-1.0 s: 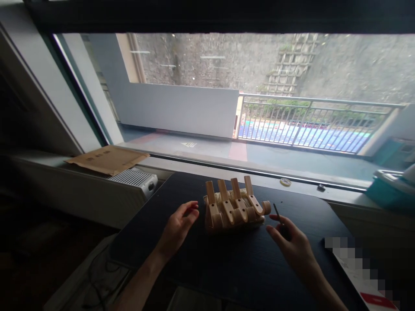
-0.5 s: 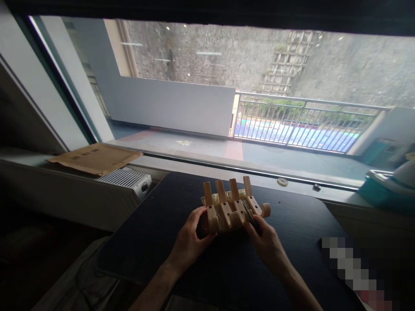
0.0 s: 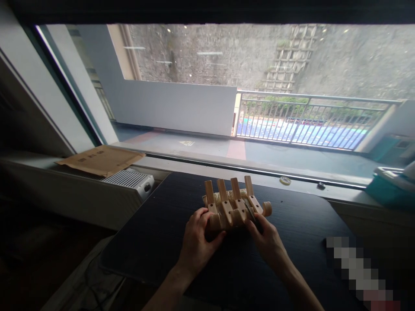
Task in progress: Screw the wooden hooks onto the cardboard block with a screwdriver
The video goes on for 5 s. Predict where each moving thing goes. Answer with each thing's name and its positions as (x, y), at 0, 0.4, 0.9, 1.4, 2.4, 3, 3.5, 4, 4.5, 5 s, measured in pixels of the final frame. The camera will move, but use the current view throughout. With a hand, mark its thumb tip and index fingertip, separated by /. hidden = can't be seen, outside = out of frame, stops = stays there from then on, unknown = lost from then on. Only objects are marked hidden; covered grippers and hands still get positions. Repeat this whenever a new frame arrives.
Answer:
cardboard block with wooden hooks: (233, 211) (234, 211) (242, 203) (307, 194) (315, 201) stops
thin dark screwdriver: (251, 215) (266, 213) (274, 202) (347, 194) (291, 220) (291, 221) (291, 221) hidden hidden hidden
smartphone with lit screen: (359, 273) (359, 273) (359, 273) (359, 273) (359, 273) (357, 275) (359, 279) (264, 261) (237, 242) (237, 243)
left hand: (221, 231)/(214, 215) (216, 228)/(210, 206) (225, 219)/(225, 207) (291, 204)/(296, 197) (231, 244)/(233, 235) (231, 246)/(233, 236) (230, 245)/(231, 234) (226, 248)/(228, 235) (215, 249)/(223, 231) (216, 253)/(223, 235)
right hand: (248, 221)/(247, 220) (263, 216)/(263, 211) (270, 205)/(267, 209) (338, 198)/(333, 200) (303, 224)/(291, 221) (351, 261)/(350, 245) (365, 300)/(375, 279) (266, 277)/(267, 249) (249, 264)/(248, 240) (262, 266)/(251, 251)

